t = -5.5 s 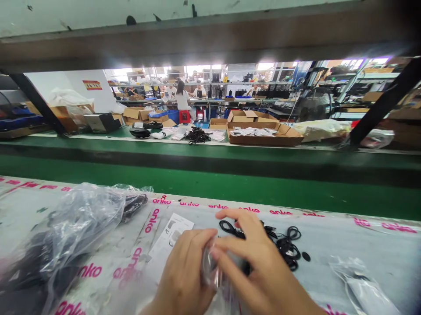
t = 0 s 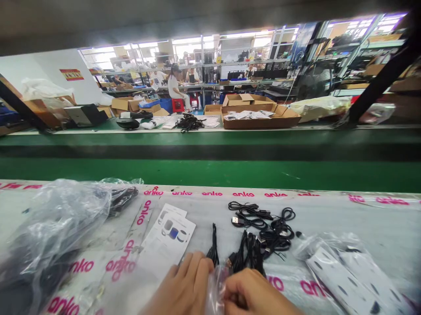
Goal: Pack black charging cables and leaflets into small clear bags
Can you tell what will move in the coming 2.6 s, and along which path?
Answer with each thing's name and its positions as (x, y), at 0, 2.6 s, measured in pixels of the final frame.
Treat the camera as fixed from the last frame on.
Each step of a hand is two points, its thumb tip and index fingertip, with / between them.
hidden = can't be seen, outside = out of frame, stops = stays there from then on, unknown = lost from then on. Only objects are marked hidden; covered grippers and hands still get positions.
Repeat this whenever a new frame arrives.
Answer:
small clear bag: (216, 293) (221, 267)
left hand: (195, 289)/(209, 278) (231, 286)/(220, 240)
right hand: (222, 294)/(228, 303) (241, 266)/(253, 283)

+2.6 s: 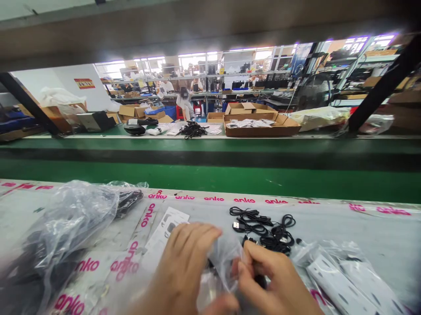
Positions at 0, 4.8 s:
small clear bag: (222, 267) (209, 268)
left hand: (232, 283)/(221, 241) (235, 276)/(212, 228)

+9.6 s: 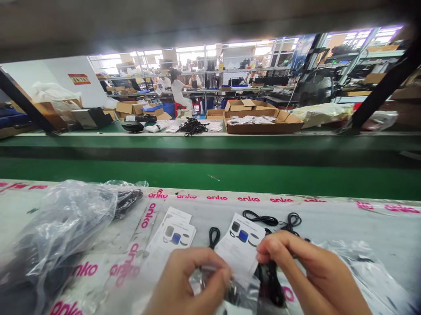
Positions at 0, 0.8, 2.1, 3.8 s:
small clear bag: (230, 293) (245, 301) (241, 282) (377, 264)
coiled black charging cable: (227, 293) (239, 307) (237, 268) hidden
left hand: (224, 272)/(229, 283) (231, 277)/(230, 280) (229, 257)/(237, 253) outside/(223, 275)
right hand: (261, 245)/(259, 268) (252, 267)/(269, 298) (243, 243)/(244, 257) outside

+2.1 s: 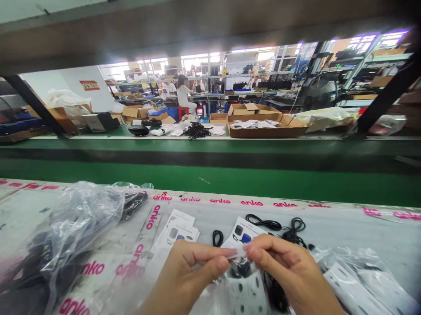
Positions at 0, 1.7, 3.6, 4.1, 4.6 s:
small clear bag: (245, 284) (384, 272) stops
small clear bag: hidden (221, 306) hidden (236, 289) (215, 275)
left hand: (233, 258)/(240, 255) outside/(226, 277) unknown
right hand: (247, 245)/(247, 259) outside unknown

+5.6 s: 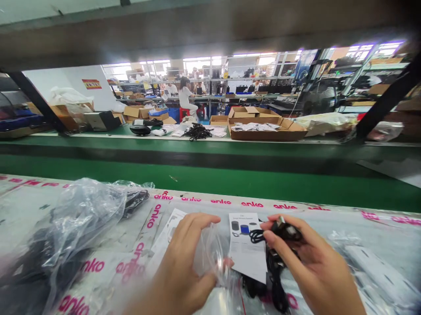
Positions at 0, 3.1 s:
small clear bag: (217, 267) (234, 288)
left hand: (218, 256)/(219, 224) (220, 266)/(234, 239)
right hand: (266, 233)/(267, 223) (242, 279)/(227, 269)

